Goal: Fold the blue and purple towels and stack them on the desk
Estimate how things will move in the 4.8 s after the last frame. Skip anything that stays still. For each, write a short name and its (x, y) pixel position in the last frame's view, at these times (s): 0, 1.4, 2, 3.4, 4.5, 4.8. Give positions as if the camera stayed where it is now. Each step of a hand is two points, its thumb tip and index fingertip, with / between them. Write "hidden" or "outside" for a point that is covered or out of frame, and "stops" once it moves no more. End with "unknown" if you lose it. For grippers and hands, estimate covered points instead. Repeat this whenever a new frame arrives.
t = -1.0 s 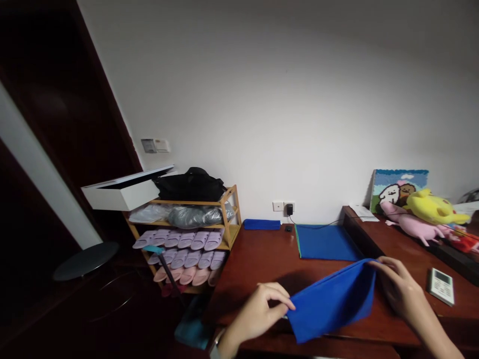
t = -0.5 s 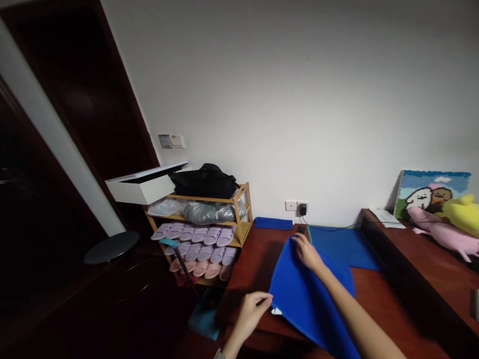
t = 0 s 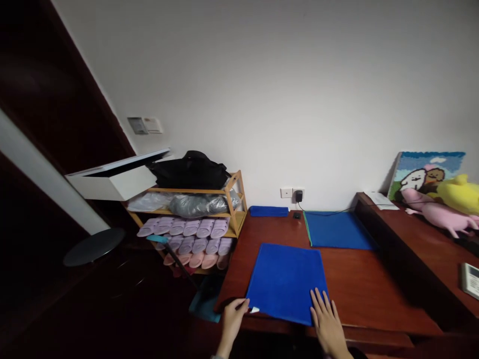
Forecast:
left hand: (250, 298)/(250, 302) (270, 264)/(270, 255) (277, 259)/(275, 248) (303, 261)/(302, 250) (266, 258)/(262, 247) (300, 260)/(298, 247)
right hand: (311, 309)/(310, 291) (310, 261)/(313, 252) (306, 259)/(310, 250) stops

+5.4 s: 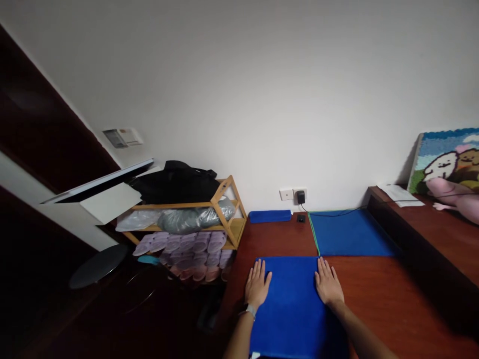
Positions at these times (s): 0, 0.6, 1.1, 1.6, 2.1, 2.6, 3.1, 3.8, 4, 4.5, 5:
left hand: (272, 275)/(265, 262) (269, 273)/(264, 260) (310, 305)/(307, 285) (263, 310)/(257, 291) (277, 309)/(271, 289) (290, 320)/(285, 298) (258, 323)/(253, 300) (281, 297)/(279, 278) (307, 274)/(307, 261) (263, 266)/(261, 256) (304, 273)/(302, 259)
right hand: (316, 274)/(319, 261) (320, 292)/(323, 276) (321, 292)/(322, 275) (322, 296)/(324, 279) (324, 333)/(325, 310) (324, 333)/(324, 310) (323, 313)/(324, 292) (306, 276)/(310, 263) (307, 277)/(308, 263) (305, 271)/(309, 258) (305, 273)/(306, 259)

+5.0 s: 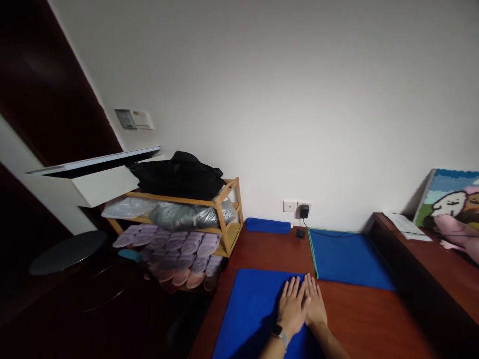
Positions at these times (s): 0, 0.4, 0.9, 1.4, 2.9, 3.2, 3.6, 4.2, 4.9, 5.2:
left hand: (302, 296)/(301, 279) (254, 287)/(249, 273) (251, 285)/(245, 272) (303, 321)/(301, 300) (244, 323)/(240, 302) (304, 349)/(304, 322) (236, 344)/(235, 318) (241, 333)/(241, 310) (255, 284)/(251, 270) unknown
right hand: (302, 295)/(303, 279) (302, 292)/(306, 277) (302, 314)/(308, 297) (304, 317)/(305, 297) outside/(309, 335) outside/(309, 339) outside/(309, 338) (303, 293)/(307, 279) stops

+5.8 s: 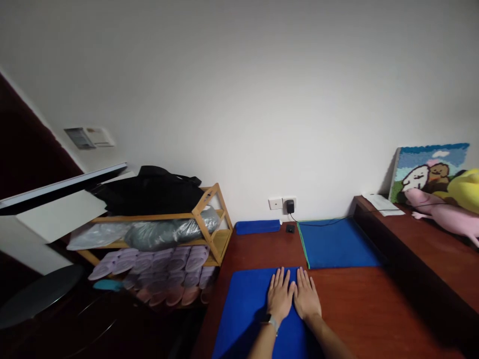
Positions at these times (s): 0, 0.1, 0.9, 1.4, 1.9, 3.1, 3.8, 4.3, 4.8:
left hand: (292, 284)/(289, 269) (289, 284)/(286, 270) (253, 288)/(247, 274) (251, 287)/(246, 274) (248, 287)/(245, 274) (250, 289)/(247, 275) (286, 289)/(285, 273) (248, 288)/(243, 275) (264, 282)/(259, 270)
right hand: (294, 285)/(298, 271) (294, 285)/(297, 270) (306, 273)/(309, 261) (313, 273)/(313, 260) (337, 266)/(337, 253) (296, 284)/(296, 268) (294, 288)/(296, 274) stops

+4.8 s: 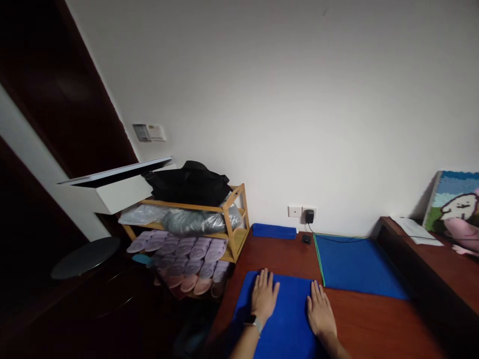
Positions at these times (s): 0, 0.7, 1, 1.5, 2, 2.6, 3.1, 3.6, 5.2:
left hand: (279, 286)/(274, 273) (255, 286)/(249, 272) (271, 286)/(266, 272) (273, 286)/(268, 273) (288, 291)/(285, 275) (260, 300)/(253, 283) (259, 300)/(254, 283) (297, 326)/(294, 304) unknown
right hand: (308, 297)/(313, 284) (308, 296)/(312, 282) (307, 295)/(311, 281) (308, 294)/(312, 281) (307, 295)/(312, 282) (307, 295)/(312, 282) (308, 318)/(312, 301) (307, 320)/(309, 304) unknown

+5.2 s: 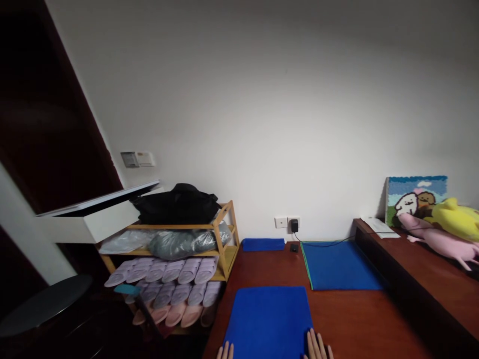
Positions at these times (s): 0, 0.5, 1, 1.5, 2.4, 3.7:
stack of teal-blue and green towels: (339, 265) (339, 265) (339, 265) (339, 265) (339, 265) (351, 311)

